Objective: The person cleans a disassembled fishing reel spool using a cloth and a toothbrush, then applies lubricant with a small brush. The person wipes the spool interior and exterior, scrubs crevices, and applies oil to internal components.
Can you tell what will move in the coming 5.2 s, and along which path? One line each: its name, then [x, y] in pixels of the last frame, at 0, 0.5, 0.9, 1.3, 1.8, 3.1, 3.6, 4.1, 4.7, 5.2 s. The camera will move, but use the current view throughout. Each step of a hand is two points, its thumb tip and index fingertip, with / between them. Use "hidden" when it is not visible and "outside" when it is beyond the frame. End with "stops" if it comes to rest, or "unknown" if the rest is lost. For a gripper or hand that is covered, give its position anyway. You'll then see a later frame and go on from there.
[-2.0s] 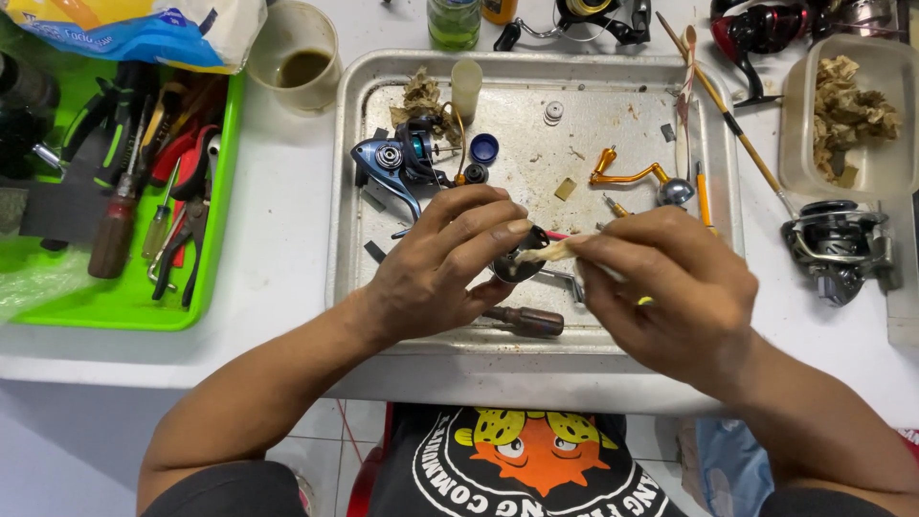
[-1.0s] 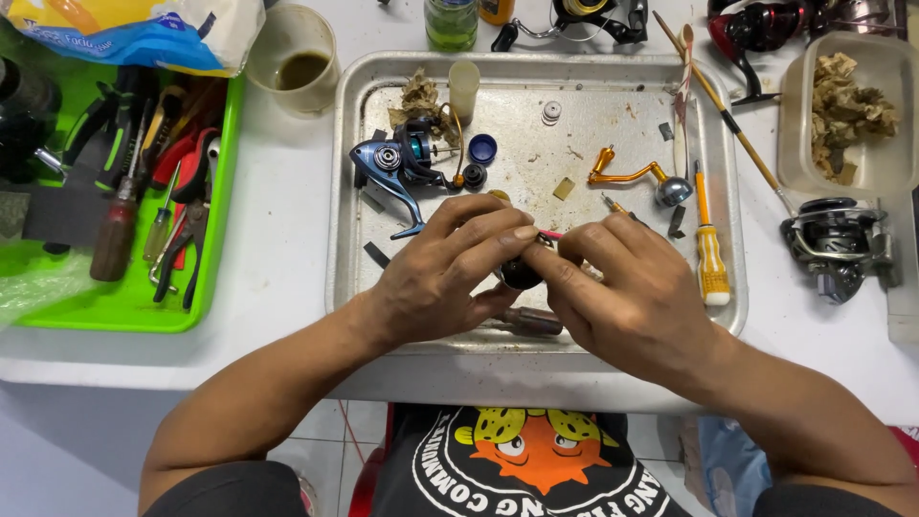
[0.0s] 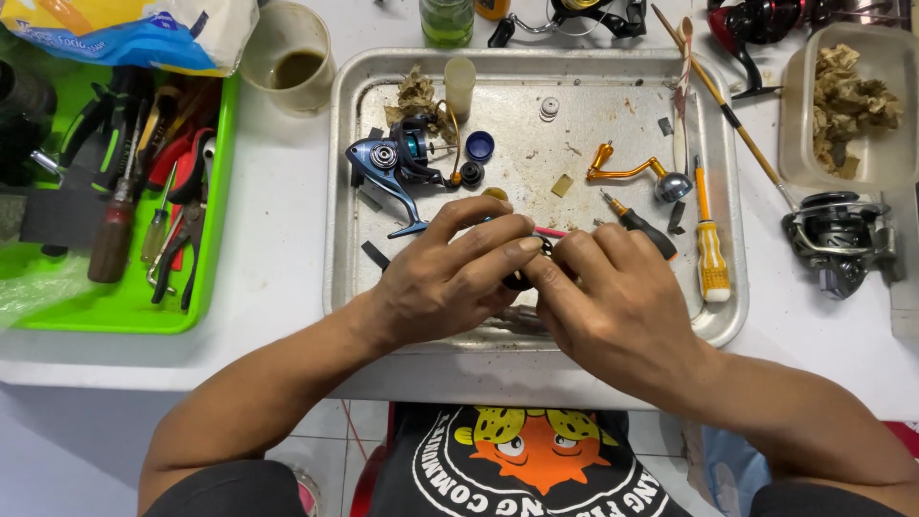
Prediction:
black fishing reel spool: [523, 266] [520, 255] [521, 264] [518, 265] [522, 265] [458, 177] [426, 150] [429, 157] [449, 177] [460, 192]
crumpled stained tissue: [562, 262] [540, 257] [544, 257] [544, 253] [546, 255] [524, 214] [499, 179] [501, 188] [516, 208] [526, 223]
yellow and white screwdriver: [709, 244] [709, 244] [709, 244] [709, 244] [709, 244] [709, 244] [709, 244] [709, 244] [701, 218] [755, 228]
left hand: [512, 266]/[529, 246] [527, 279]/[521, 238] [524, 274]/[520, 245] [521, 273]/[514, 243] [526, 276]/[522, 246] [482, 216]/[429, 134] [455, 180]/[390, 107] [459, 190]/[392, 116] [479, 204]/[421, 138] [487, 220]/[440, 151]
right hand: [543, 263]/[535, 252] [535, 268]/[509, 261] [543, 262]/[524, 247] [547, 266]/[520, 247] [551, 268]/[529, 252] [640, 163]/[637, 133] [619, 204]/[638, 200] [686, 161]/[719, 156] [701, 243]/[736, 251] [748, 253]/[787, 231]

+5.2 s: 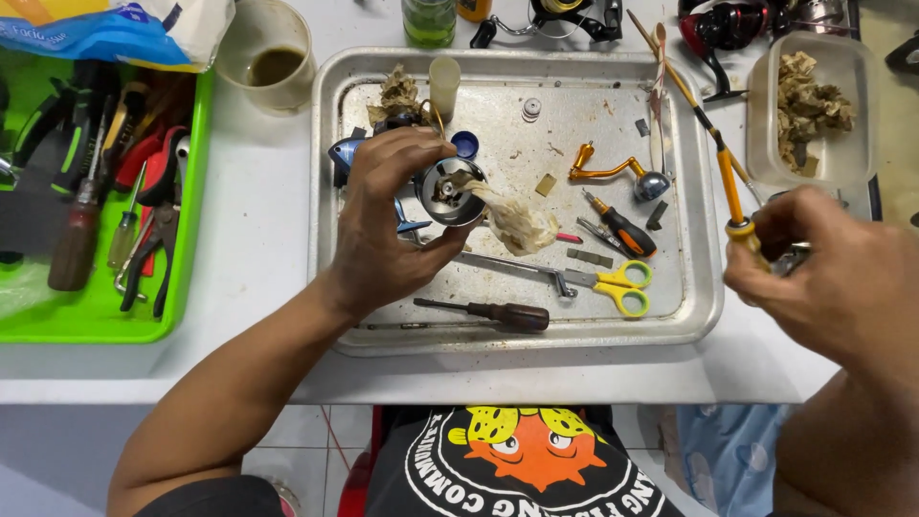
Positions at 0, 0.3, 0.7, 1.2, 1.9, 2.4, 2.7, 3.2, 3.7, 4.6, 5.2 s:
black fishing reel spool: [452, 191] [462, 197] [482, 217] [491, 230] [495, 233] [495, 231] [496, 230] [499, 235] [503, 233] [505, 261] [499, 269]
crumpled stained tissue: [518, 221] [522, 226] [537, 245] [526, 258] [529, 258] [525, 261] [525, 263] [515, 271] [506, 282] [515, 300] [513, 312]
yellow and white screwdriver: [740, 223] hidden [732, 310] [629, 316] [604, 315] [615, 310] [617, 309] [640, 300] [598, 335] [648, 299] [632, 265]
left hand: [478, 219]/[433, 149] [482, 226]/[448, 157] [497, 238]/[471, 186] [505, 254]/[488, 199] [500, 247]/[486, 207] [498, 247]/[483, 210] [498, 245]/[483, 213] [503, 252]/[485, 230] [505, 250]/[489, 225] [493, 279]/[513, 243] [484, 297]/[519, 227]
right hand: [726, 248]/[760, 227] [755, 192]/[713, 187] [669, 309]/[665, 259] [568, 284]/[573, 265] [543, 290]/[542, 266] [551, 282]/[554, 262] [547, 283]/[553, 264] [570, 280]/[562, 268] [531, 299]/[538, 280] [577, 289]/[549, 294] [554, 290]/[536, 272]

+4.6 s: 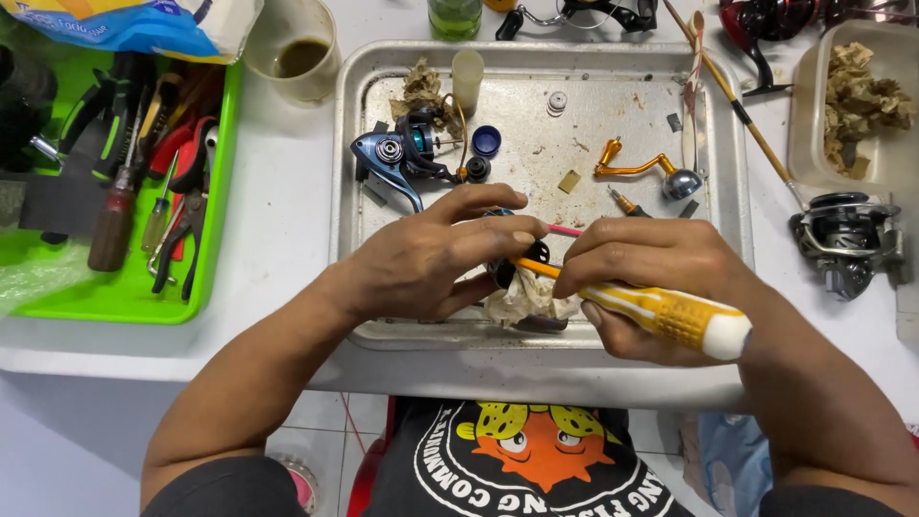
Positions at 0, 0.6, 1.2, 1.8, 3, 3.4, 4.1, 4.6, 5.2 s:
black fishing reel spool: [517, 258] [510, 267] [507, 267] [503, 262] [503, 268] [501, 266] [499, 264] [499, 252] [517, 241]
crumpled stained tissue: [526, 299] [523, 311] [528, 308] [530, 304] [525, 313] [523, 311] [521, 306] [521, 288] [566, 251]
yellow and white screwdriver: [653, 309] [643, 274] [655, 277] [672, 289] [620, 248] [629, 250] [635, 247] [633, 290] [614, 356]
left hand: [504, 276]/[525, 241] [494, 295]/[532, 225] [497, 296]/[512, 219] [502, 295]/[499, 207] [498, 300]/[522, 218] [492, 293]/[512, 213] [492, 293]/[506, 206] [495, 286]/[492, 193] [518, 260]/[503, 205]
right hand: [588, 291]/[559, 295] [562, 292]/[545, 273] [576, 283]/[549, 277] [589, 286]/[556, 276] [556, 284]/[533, 275] [568, 279]/[539, 272] [570, 282]/[539, 273] [561, 287]/[539, 271] [550, 314]/[548, 286]

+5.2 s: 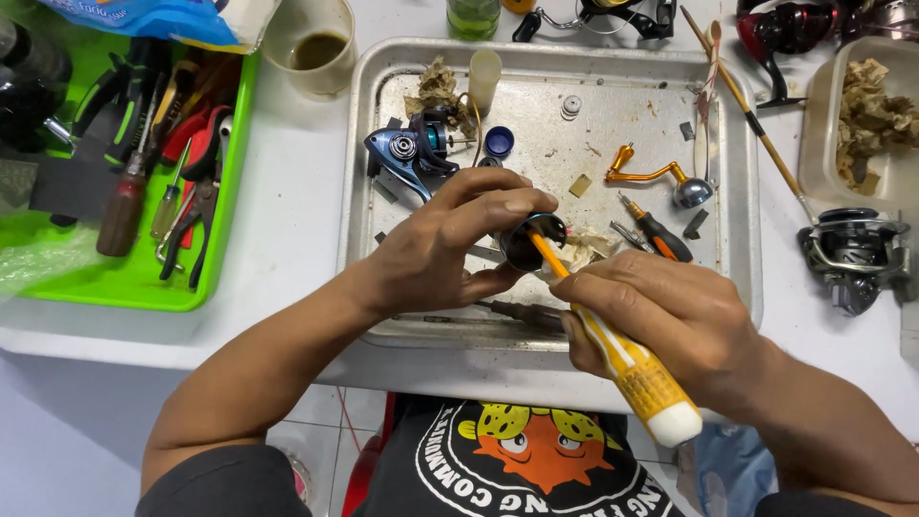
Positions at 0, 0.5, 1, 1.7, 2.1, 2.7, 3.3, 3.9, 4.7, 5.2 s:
black fishing reel spool: [533, 241] [534, 234] [541, 236] [536, 230] [534, 224] [521, 212] [523, 217] [529, 227] [528, 223] [528, 232]
crumpled stained tissue: [582, 254] [586, 250] [548, 275] [543, 277] [544, 273] [546, 259] [541, 268] [528, 275] [532, 267] [542, 271]
yellow and white screwdriver: [629, 360] [631, 362] [648, 350] [721, 243] [708, 279] [700, 254] [673, 306] [620, 345] [642, 328] [678, 317]
left hand: [530, 261]/[523, 205] [529, 255]/[517, 201] [535, 255]/[525, 220] [520, 260]/[521, 249] [522, 257]/[514, 243] [515, 241]/[510, 252] [526, 247]/[514, 250] [526, 245]/[515, 223] [521, 232]/[503, 231] [521, 264]/[494, 247]
right hand: [565, 316]/[563, 288] [564, 307]/[569, 288] [568, 301]/[584, 279] [637, 218]/[617, 233] [605, 234]/[597, 246] [627, 220]/[612, 232] [589, 264]/[590, 269] [544, 298]/[565, 276] [560, 272]/[570, 265] [579, 268]/[587, 278]

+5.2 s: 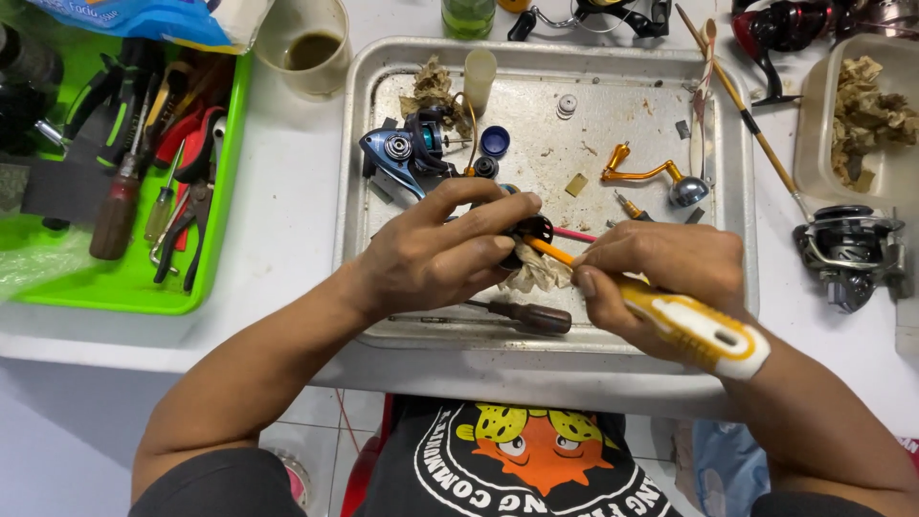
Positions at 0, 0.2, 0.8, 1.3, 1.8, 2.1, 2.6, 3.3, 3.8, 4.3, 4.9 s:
black fishing reel spool: [524, 233] [518, 227] [523, 237] [525, 241] [524, 228] [513, 206] [501, 190] [540, 309] [523, 251] [530, 257] [551, 300]
crumpled stained tissue: [538, 271] [528, 273] [531, 279] [541, 274] [533, 272] [522, 246] [576, 232] [647, 222] stops
yellow and white screwdriver: [675, 317] [683, 281] [664, 329] [676, 327] [690, 256] [756, 292] [661, 253] [753, 193] [753, 193] [705, 203] [742, 200]
left hand: [517, 265]/[491, 249] [508, 252]/[476, 249] [521, 256]/[499, 245] [522, 275]/[512, 248] [514, 236]/[492, 248] [518, 233]/[479, 220] [506, 197]/[480, 192] [543, 322]/[505, 369] [510, 281]/[504, 266] [519, 274]/[503, 282] [529, 328]/[518, 330]
right hand: [576, 269]/[584, 279] [592, 246]/[593, 256] [564, 273]/[572, 271] [581, 270]/[588, 278] [600, 233]/[596, 245] [678, 274]/[660, 221] [591, 235]/[619, 208] [680, 200]/[715, 163] [673, 234]/[702, 133] [654, 238]/[653, 153] [672, 201]/[681, 151]

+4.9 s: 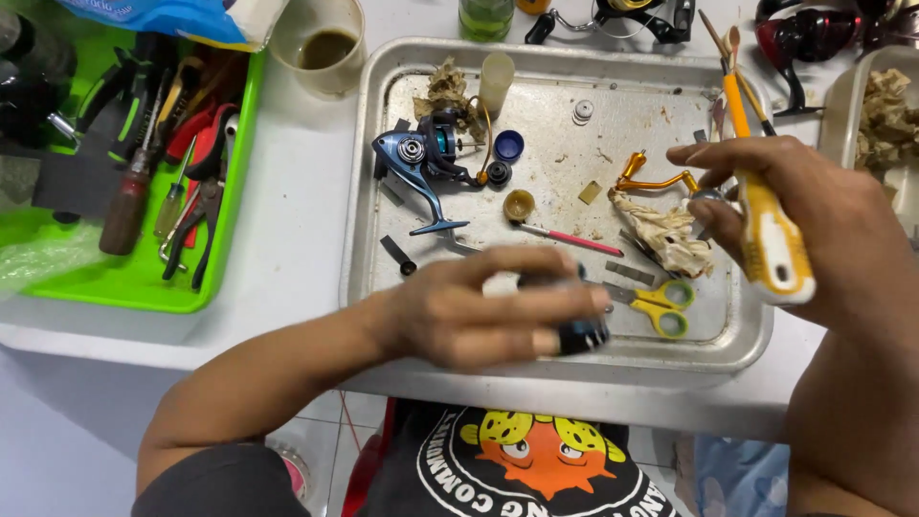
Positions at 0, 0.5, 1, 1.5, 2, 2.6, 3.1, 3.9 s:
black fishing reel spool: [567, 313] [548, 271] [551, 277] [550, 275] [537, 258] [563, 298] [525, 216] [492, 174]
yellow and white screwdriver: [765, 215] [793, 375] [718, 393] [690, 401] [770, 435] [854, 283] [739, 182] [656, 224]
left hand: [543, 341]/[532, 343] [549, 298]/[538, 249] [539, 312]/[539, 276] [541, 310]/[536, 284] [530, 292]/[525, 248] [563, 322]/[556, 306] [523, 247]/[519, 185] [499, 207]/[485, 138]
right hand: [692, 213]/[703, 162] [673, 344]/[679, 327] [602, 351]/[613, 335] [584, 356]/[592, 329] [646, 359]/[663, 337] [806, 261]/[806, 239] [704, 211]/[678, 160] [622, 278]/[634, 202]

